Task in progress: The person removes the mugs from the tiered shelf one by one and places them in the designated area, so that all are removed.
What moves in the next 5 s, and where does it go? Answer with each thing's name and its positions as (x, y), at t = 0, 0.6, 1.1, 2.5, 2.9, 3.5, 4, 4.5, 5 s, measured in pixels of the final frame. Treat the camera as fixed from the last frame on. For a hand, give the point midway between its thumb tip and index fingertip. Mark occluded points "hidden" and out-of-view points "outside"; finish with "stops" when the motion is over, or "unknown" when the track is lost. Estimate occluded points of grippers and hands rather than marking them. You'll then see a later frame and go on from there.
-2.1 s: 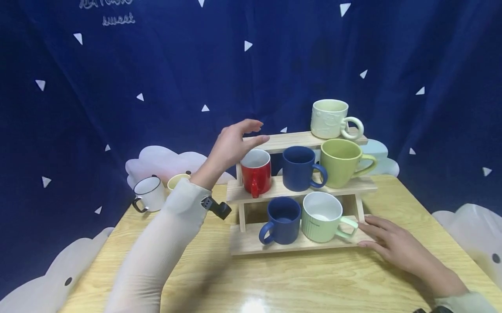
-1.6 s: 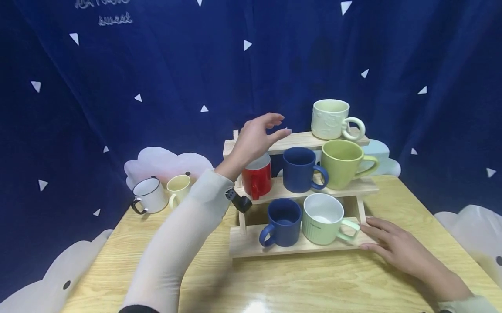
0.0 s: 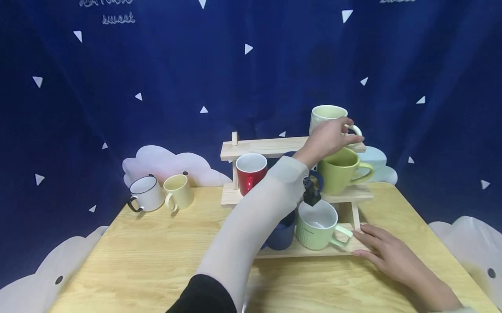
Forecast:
left hand: (358, 131) (361, 134) (353, 127) (325, 129) (315, 129) (316, 132) (316, 133) (311, 129) (306, 122)

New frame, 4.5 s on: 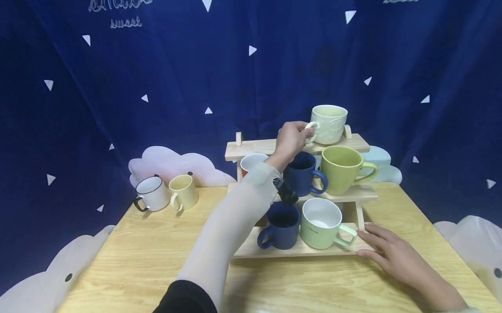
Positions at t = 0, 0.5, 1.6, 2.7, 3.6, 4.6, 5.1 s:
pale green embossed mug: (328, 124) (327, 117) (282, 109) (231, 116) (210, 129) (201, 150) (204, 162)
left hand: (315, 129) (310, 122) (263, 117) (214, 126) (195, 139) (190, 161) (195, 173)

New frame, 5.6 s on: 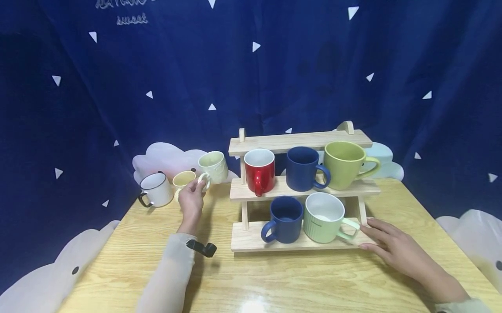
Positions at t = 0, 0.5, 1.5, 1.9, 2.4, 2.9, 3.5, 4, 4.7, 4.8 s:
pale green embossed mug: (213, 169) (214, 177) (217, 184) stops
left hand: (206, 180) (209, 188) (214, 196) (216, 197) (216, 197) (212, 196) (211, 187) (222, 183) (238, 187) (242, 188)

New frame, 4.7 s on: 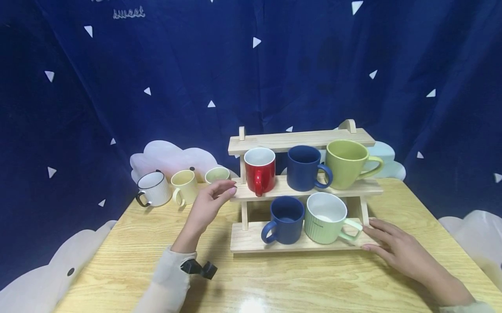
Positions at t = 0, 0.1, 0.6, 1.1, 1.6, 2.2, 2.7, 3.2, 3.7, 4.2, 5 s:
red mug with white interior: (260, 170) (260, 170) (260, 170) (260, 170) (260, 170) (258, 171) (257, 172) (250, 173) (219, 172) (194, 175) (154, 191)
left hand: (238, 187) (242, 188) (257, 190) (263, 185) (265, 183) (257, 183) (253, 185) (243, 183) (213, 184) (187, 185) (149, 201)

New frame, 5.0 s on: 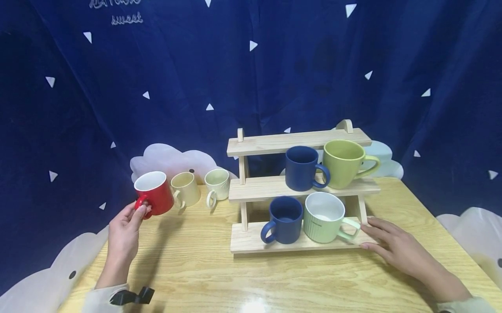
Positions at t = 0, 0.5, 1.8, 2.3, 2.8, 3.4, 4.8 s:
red mug with white interior: (155, 193) (141, 201) (131, 220) stops
left hand: (150, 203) (137, 211) (125, 230) (123, 231) (119, 231) (117, 232) (116, 226)

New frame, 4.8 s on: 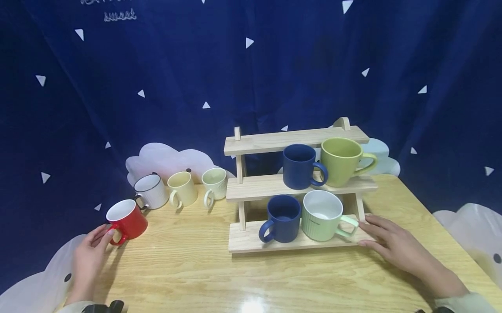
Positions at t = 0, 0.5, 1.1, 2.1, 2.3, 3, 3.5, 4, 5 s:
left hand: (111, 227) (122, 219) (153, 204) (220, 191) (232, 191) (268, 190) (290, 184) (314, 181) (329, 172)

